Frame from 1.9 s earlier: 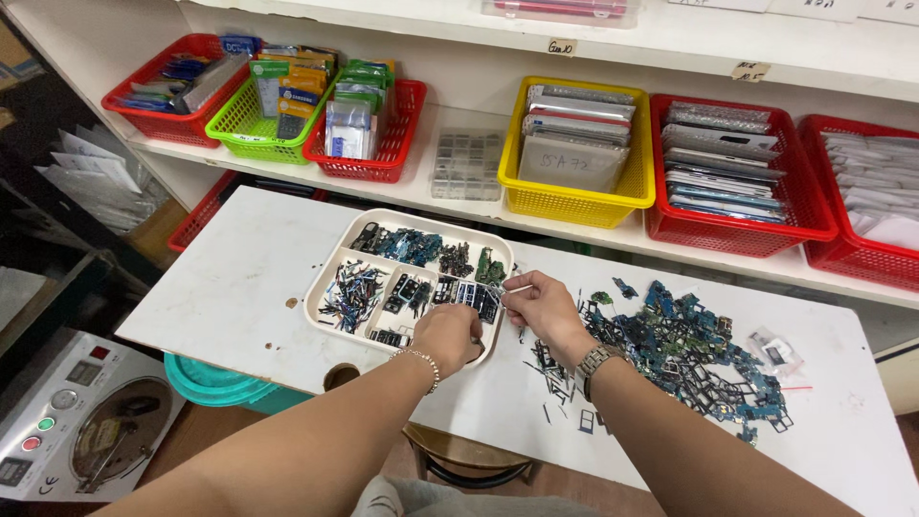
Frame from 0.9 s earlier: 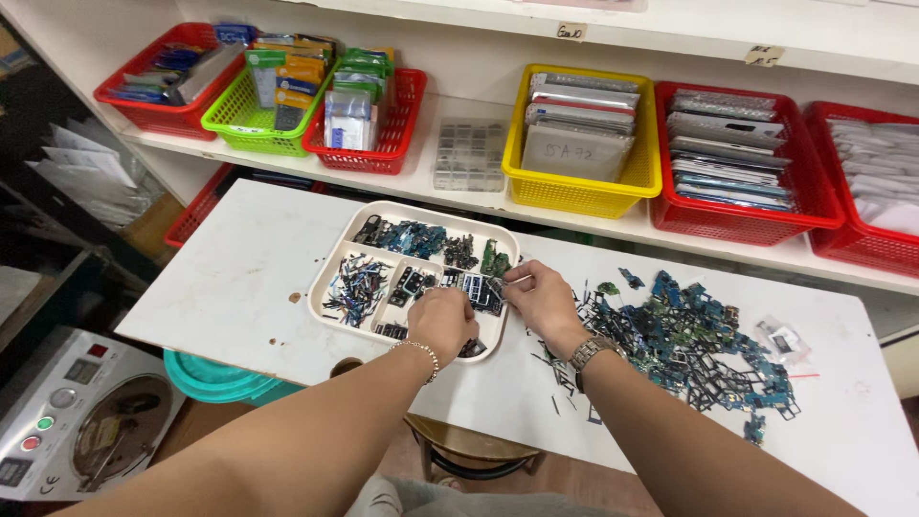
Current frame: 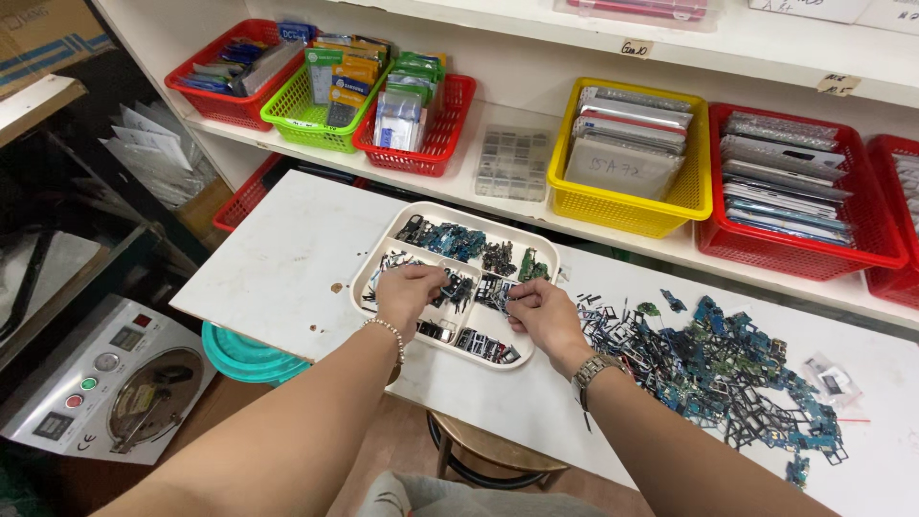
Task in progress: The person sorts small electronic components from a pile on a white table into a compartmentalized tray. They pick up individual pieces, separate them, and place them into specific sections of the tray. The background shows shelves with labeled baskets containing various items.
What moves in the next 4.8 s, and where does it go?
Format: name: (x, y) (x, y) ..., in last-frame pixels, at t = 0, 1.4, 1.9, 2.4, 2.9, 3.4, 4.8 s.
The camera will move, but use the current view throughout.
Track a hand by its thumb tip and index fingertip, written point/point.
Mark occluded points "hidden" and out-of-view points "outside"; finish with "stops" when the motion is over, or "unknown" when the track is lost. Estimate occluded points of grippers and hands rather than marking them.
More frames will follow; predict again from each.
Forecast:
bunch of thin metal strips: (514, 300) (506, 304) (485, 321) hidden hidden hidden hidden
left hand: (445, 273)/(446, 273) (407, 271)/(404, 267) (480, 306)/(481, 311) (458, 292)/(461, 301) (473, 280)/(470, 288) (614, 326)/(608, 329) (709, 345)/(700, 326)
right hand: (508, 305)/(510, 299) (505, 309)/(508, 302) (490, 314)/(494, 311) (484, 315)/(484, 313) (497, 310)/(500, 313) (624, 338)/(629, 339) (750, 353)/(755, 333)

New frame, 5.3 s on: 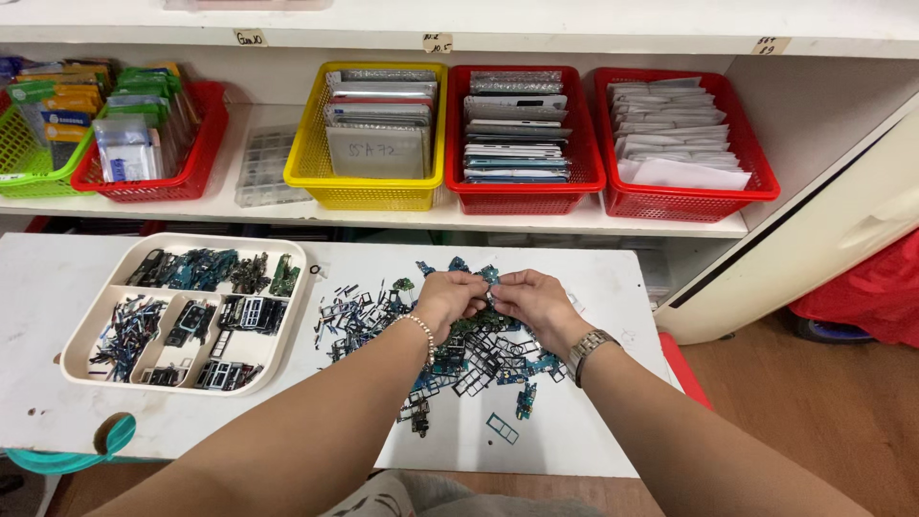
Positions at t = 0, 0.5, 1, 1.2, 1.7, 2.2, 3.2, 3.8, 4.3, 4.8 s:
small blue circuit board: (490, 280) (424, 275) (269, 274) (235, 268) (214, 269) hidden hidden hidden hidden hidden
left hand: (485, 285)/(486, 285) (421, 293)/(421, 289) (256, 286)/(261, 285) (195, 278)/(198, 275) (199, 279)/(206, 272) (217, 268)/(221, 260) (439, 345)/(430, 330) (454, 311)/(452, 316) (409, 307)/(414, 312) (403, 328)/(404, 316)
right hand: (497, 287)/(500, 284) (430, 282)/(431, 282) (267, 284)/(284, 266) (242, 278)/(256, 258) (219, 278)/(231, 268) (228, 269)/(246, 267) (463, 341)/(465, 317) (455, 327)/(476, 318) (457, 345)/(454, 333) (434, 376)/(436, 352)

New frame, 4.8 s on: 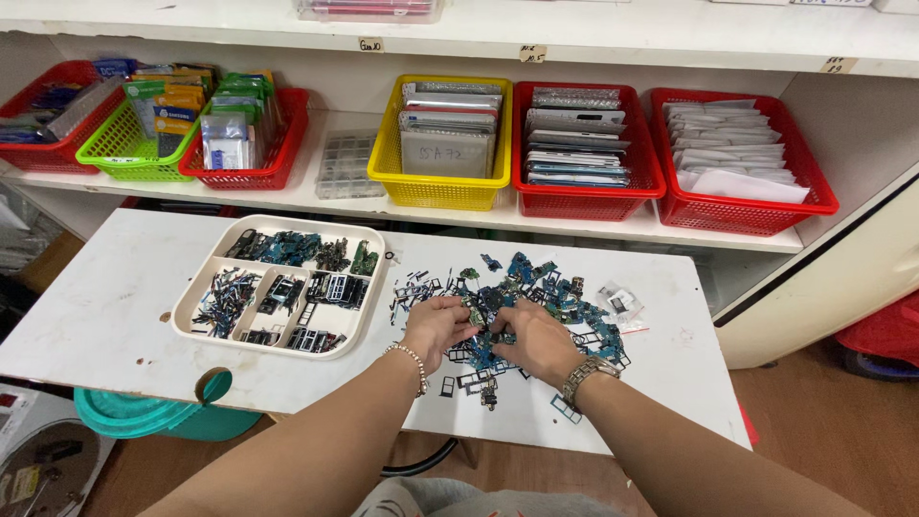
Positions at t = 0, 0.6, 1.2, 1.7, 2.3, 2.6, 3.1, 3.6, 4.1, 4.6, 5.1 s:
small green circuit board: (475, 313) (479, 304) (391, 277) (369, 262) (372, 259) hidden hidden hidden hidden hidden hidden
shiny blue circuit board: hidden hidden hidden hidden hidden hidden hidden hidden hidden (484, 295) (461, 276)
left hand: (464, 312)/(464, 302) (468, 305)/(467, 296) (388, 285)/(381, 277) (371, 261)/(363, 255) (370, 251)/(362, 251) (398, 253)/(396, 256) (480, 319)/(481, 315) (505, 326)/(504, 327) (468, 313)/(468, 310) (470, 305)/(471, 304) (454, 286)/(458, 287)
right hand: (498, 354)/(499, 333) (495, 295)/(492, 300) (402, 281)/(404, 275) (366, 271)/(364, 257) (365, 268)/(373, 256) (396, 271)/(400, 263) (525, 313)/(528, 310) (517, 340)/(531, 308) (497, 318)/(511, 313) (495, 293)/(502, 304) (465, 289)/(473, 293)

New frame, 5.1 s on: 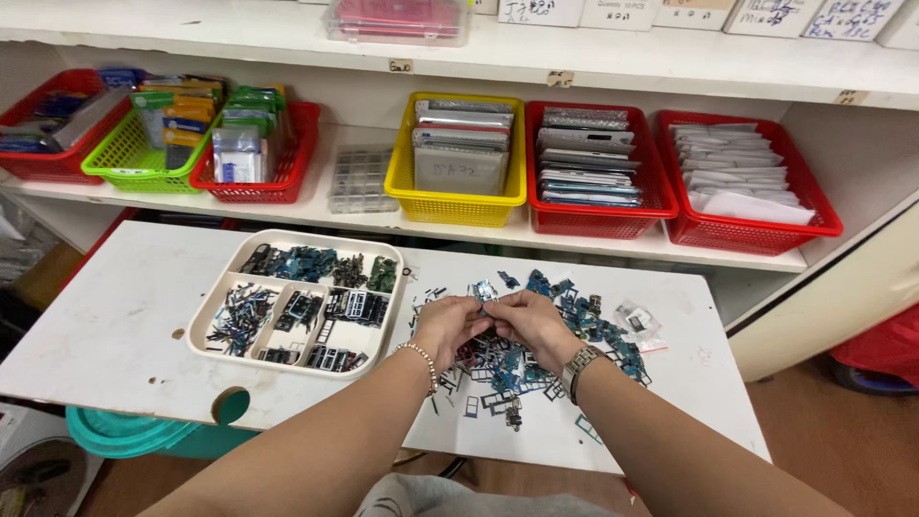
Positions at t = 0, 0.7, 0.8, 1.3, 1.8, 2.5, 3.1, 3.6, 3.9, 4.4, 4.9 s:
shiny blue circuit board: (484, 293) (341, 266) (320, 262) (302, 257) (302, 250) hidden hidden hidden hidden hidden hidden
small black phone component: hidden hidden hidden hidden hidden hidden hidden (507, 306) (505, 306) (492, 298) (397, 307)
left hand: (475, 303)/(479, 303) (327, 272)/(328, 275) (307, 272)/(306, 274) (287, 266)/(282, 261) (301, 261)/(294, 258) (396, 273)/(401, 272) (475, 309)/(478, 307) (486, 319)/(483, 316) (494, 301)/(498, 315) (478, 300)/(483, 301) (382, 313)/(385, 311)
right hand: (490, 306)/(497, 311) (342, 277)/(347, 277) (329, 270)/(335, 266) (310, 269)/(321, 258) (307, 263)/(316, 258) (408, 280)/(410, 279) (517, 305)/(522, 299) (514, 322)/(515, 299) (513, 312)/(518, 308) (500, 315)/(498, 290) (400, 325)/(401, 300)

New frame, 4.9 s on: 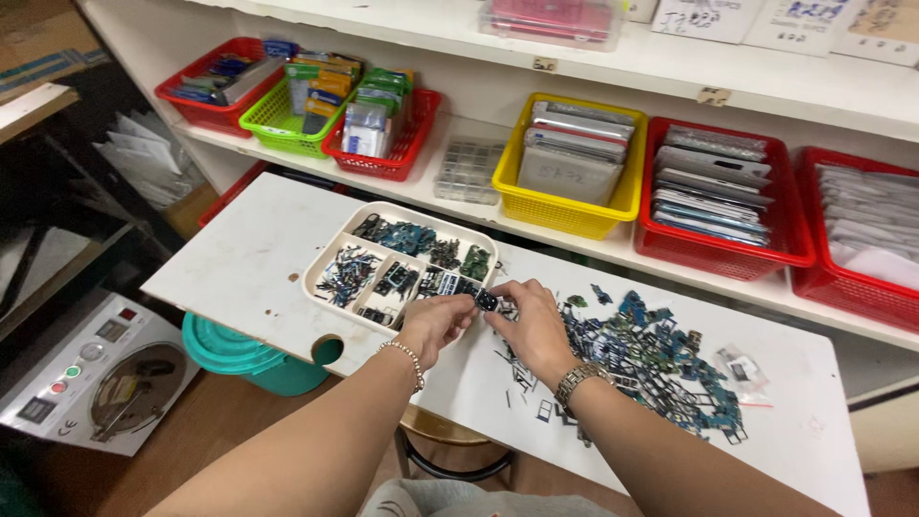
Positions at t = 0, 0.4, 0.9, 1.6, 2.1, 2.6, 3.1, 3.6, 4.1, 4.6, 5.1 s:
small black phone component: (487, 300) (425, 275) (401, 271) hidden hidden hidden hidden hidden hidden hidden hidden
left hand: (468, 303)/(471, 302) (384, 293)/(392, 289) (390, 288)/(397, 283) (441, 282)/(448, 293) (536, 327)/(538, 323) (579, 375)/(571, 362) (575, 365)/(569, 357) (626, 352)/(622, 338) (604, 360)/(607, 353) (602, 329)/(602, 310) (603, 335)/(605, 326)
right hand: (489, 319)/(494, 295) (417, 291)/(428, 268) (405, 282)/(408, 258) (454, 276)/(454, 269) (583, 331)/(588, 323) (631, 384)/(636, 365) (620, 365)/(625, 349) (688, 363)/(698, 351) (669, 382)/(682, 362) (657, 358)/(656, 343) (632, 339)/(644, 324)

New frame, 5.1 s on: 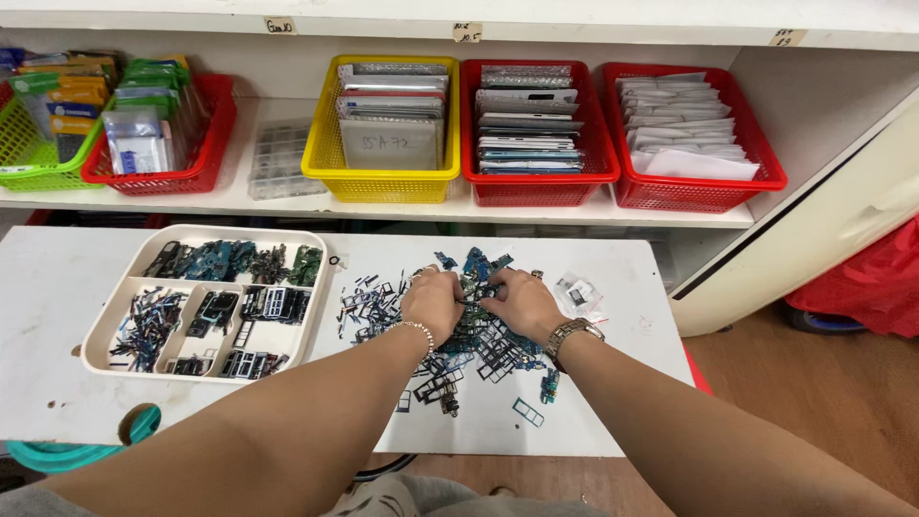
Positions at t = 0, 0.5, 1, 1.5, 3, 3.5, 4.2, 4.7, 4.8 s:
small dark SIM tray: hidden hidden hidden hidden (320, 319) (271, 331) (265, 346) stops
left hand: (458, 310)/(458, 300) (446, 314)/(450, 300) (449, 298)/(449, 294) (457, 297)/(457, 297) (310, 330)/(314, 324) (233, 336)/(241, 341) (237, 337)/(249, 337) (238, 340)/(245, 338) (241, 330)/(246, 332)
right hand: (485, 305)/(494, 286) (478, 316)/(480, 303) (496, 292)/(495, 289) (486, 287)/(482, 274) (324, 325)/(328, 325) (276, 326)/(278, 328) (274, 332)/(273, 345) stops

